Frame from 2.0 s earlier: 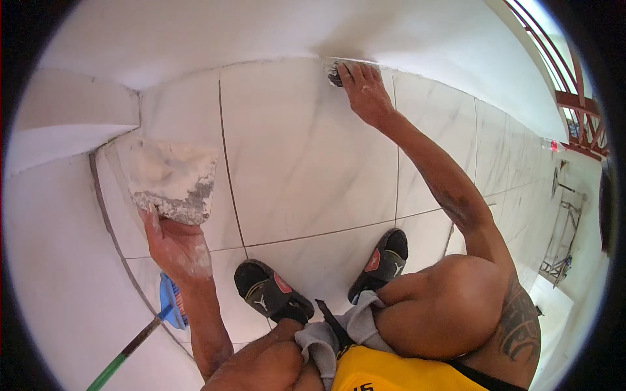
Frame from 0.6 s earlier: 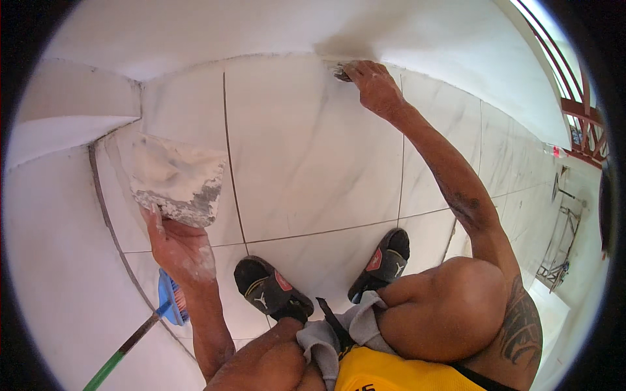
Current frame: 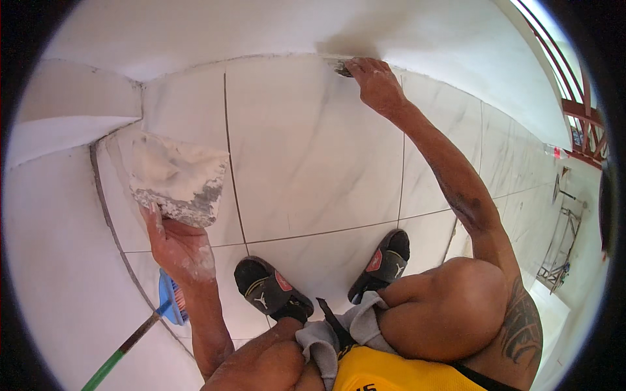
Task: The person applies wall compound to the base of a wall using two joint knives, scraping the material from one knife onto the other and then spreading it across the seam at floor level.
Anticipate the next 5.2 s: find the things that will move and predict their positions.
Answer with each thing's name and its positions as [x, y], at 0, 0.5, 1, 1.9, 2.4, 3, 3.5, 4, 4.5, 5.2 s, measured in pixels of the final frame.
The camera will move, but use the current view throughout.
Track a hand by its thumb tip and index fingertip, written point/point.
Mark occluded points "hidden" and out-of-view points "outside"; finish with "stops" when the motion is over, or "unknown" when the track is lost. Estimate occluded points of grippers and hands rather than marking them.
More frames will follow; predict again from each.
wide joint knife coated with compound: [178, 180] [179, 181] [178, 184] [177, 182] [180, 182] [184, 184] [184, 187] [185, 185] [184, 187] [183, 192]
dark rectangular steel joint knife: [348, 67] [345, 70] [341, 86] [367, 80] [353, 77] [336, 70] [332, 72] [331, 84] [310, 70] [289, 70]
left hand: [153, 208]/[152, 183] [153, 210]/[154, 184] [153, 212]/[153, 187] [150, 212]/[152, 186] [153, 213]/[154, 187] [157, 213]/[159, 188] [156, 215]/[158, 190] stops
right hand: [367, 78]/[350, 63] [361, 83]/[349, 68] [361, 94]/[348, 83] [380, 92]/[367, 75] [364, 88]/[353, 70] [345, 83]/[338, 63] [343, 86]/[334, 67] [346, 100]/[334, 85] [321, 85]/[314, 71] [303, 83]/[297, 71]

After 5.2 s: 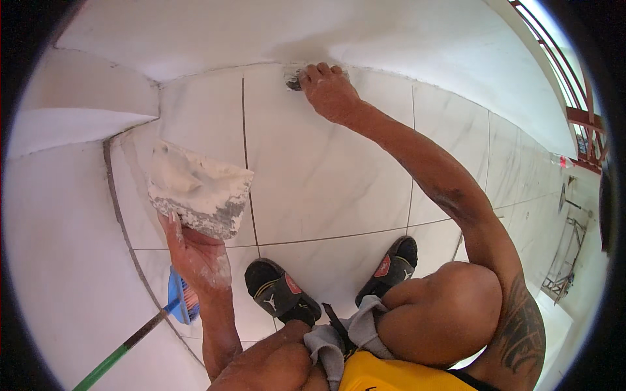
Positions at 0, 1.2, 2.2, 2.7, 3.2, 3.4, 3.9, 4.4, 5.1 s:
wide joint knife coated with compound: [199, 191] [242, 202] [321, 217] [374, 165] [373, 150] [377, 145] [382, 143] [384, 144] [388, 140]
dark rectangular steel joint knife: [303, 76] [413, 83] [440, 85] [465, 107] [434, 97] [421, 81] [423, 86] [421, 79] [422, 81]
left hand: [171, 216]/[169, 191] [219, 222]/[208, 194] [313, 242]/[286, 183] [368, 148]/[339, 117] [360, 134]/[346, 107] [360, 126]/[348, 105] [369, 120]/[351, 100] [369, 121]/[349, 100] [378, 119]/[358, 100]
right hand: [316, 90]/[311, 78] [426, 97]/[416, 82] [450, 103]/[441, 89] [478, 120]/[468, 105] [450, 113]/[441, 94] [437, 101]/[425, 84] [444, 104]/[426, 93] [443, 97]/[427, 87] [445, 99]/[427, 88]

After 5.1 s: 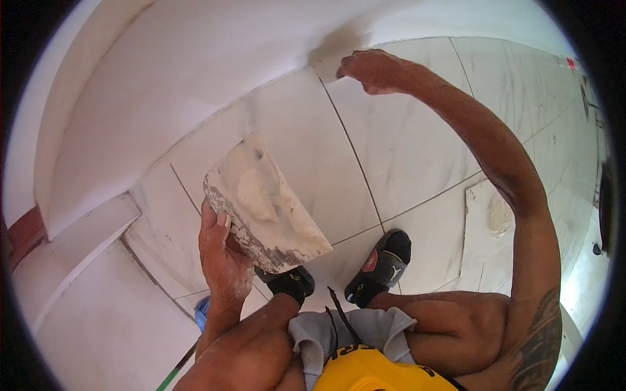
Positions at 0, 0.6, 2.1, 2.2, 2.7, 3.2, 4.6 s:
wide joint knife coated with compound: [260, 207] [263, 205] [255, 179] [256, 172] [258, 185] [261, 190] [250, 183]
dark rectangular steel joint knife: [333, 67] [332, 64] [368, 85] [382, 85] [334, 62] [336, 59] [364, 83]
left hand: [222, 215]/[226, 181] [224, 212]/[228, 178] [220, 184]/[222, 157] [222, 175]/[224, 148] [225, 186]/[228, 158] [225, 192]/[227, 167] [218, 183]/[222, 158]
right hand: [368, 71]/[344, 70] [364, 72]/[345, 68] [389, 94]/[373, 86] [404, 94]/[387, 85] [362, 74]/[347, 67] [364, 67]/[349, 60] [378, 85]/[373, 83]

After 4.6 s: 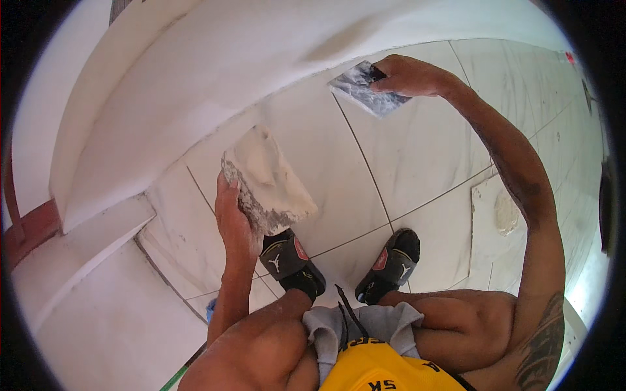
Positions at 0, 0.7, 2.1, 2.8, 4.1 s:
wide joint knife coated with compound: [265, 182] [305, 147] [307, 118] [297, 116] [431, 156]
dark rectangular steel joint knife: [369, 88] [421, 99] [422, 152] [387, 164] [498, 241]
left hand: [236, 181]/[238, 158] [273, 140]/[283, 126] [275, 114]/[273, 96] [267, 130]/[250, 108] [455, 123]/[446, 103]
right hand: [382, 90]/[377, 88] [435, 115]/[416, 108] [435, 149]/[427, 148] [404, 156]/[392, 158] [497, 256]/[499, 238]

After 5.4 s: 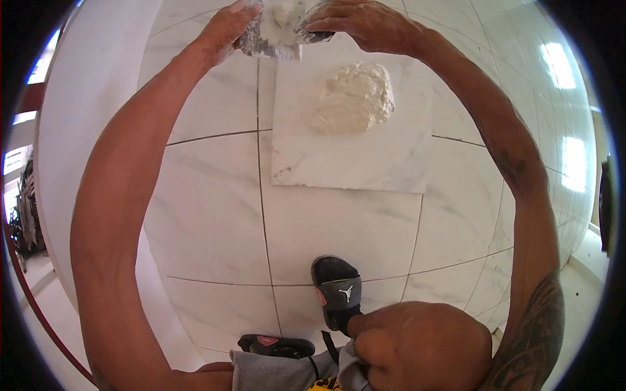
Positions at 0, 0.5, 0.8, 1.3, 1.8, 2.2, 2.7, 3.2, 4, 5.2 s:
wide joint knife coated with compound: [271, 27] [242, 22] [204, 62] [202, 241] [217, 307] [209, 310] [209, 318] [205, 316] [211, 342] [209, 339]
dark rectangular steel joint knife: [311, 26] [324, 41] [327, 39] [319, 36] [317, 34] [318, 32] [335, 24] [331, 39] [160, 328] [188, 349]
left hand: [256, 8]/[266, 9] [225, 10]/[225, 12] [181, 55]/[186, 55] [173, 234]/[172, 218] [194, 304]/[198, 292] [185, 309]/[189, 299] [187, 318]/[188, 303] [179, 316]/[178, 300] [192, 345]/[192, 331] [191, 340]/[193, 327]
right hand: [345, 26]/[312, 26] [347, 30]/[324, 33] [351, 32]/[333, 30] [339, 27]/[325, 25] [335, 32]/[323, 28] [337, 33]/[329, 30] [331, 19]/[334, 14] [336, 25]/[330, 32] [158, 334]/[150, 322] [200, 346]/[189, 356]

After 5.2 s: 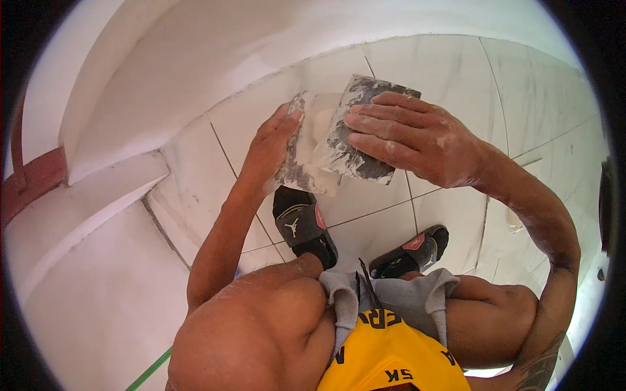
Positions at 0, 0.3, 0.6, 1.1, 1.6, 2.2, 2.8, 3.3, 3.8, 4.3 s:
wide joint knife coated with compound: [311, 143] [311, 141] [291, 133] [230, 152] [227, 153] [226, 156] [220, 163] [221, 156] [221, 159] [241, 136]
dark rectangular steel joint knife: [366, 129] [372, 131] [378, 103] [316, 94] [298, 81] [299, 73] [288, 63] [313, 83] [299, 58] [341, 73]
left hand: [297, 111]/[304, 106] [298, 109]/[304, 103] [269, 110]/[276, 103] [201, 143]/[203, 133] [199, 144]/[203, 134] [199, 146]/[201, 137] [191, 155]/[195, 144] [192, 148]/[195, 142] [194, 148]/[197, 139] [212, 124]/[217, 115]
right hand: [389, 155]/[356, 137] [389, 154]/[361, 141] [402, 113]/[390, 103] [332, 90]/[324, 91] [305, 80]/[303, 84] [305, 69]/[298, 70] [284, 67]/[305, 65] [321, 83]/[313, 87] [304, 49]/[292, 51] [346, 82]/[348, 79]

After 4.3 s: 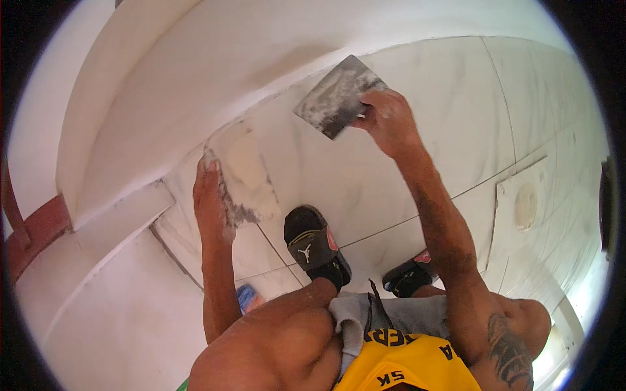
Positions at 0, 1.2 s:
dark rectangular steel joint knife: [339, 97] [328, 123]
left hand: [210, 166]/[213, 151] [222, 148]/[226, 136]
right hand: [346, 107]/[348, 102] [359, 148]/[344, 135]

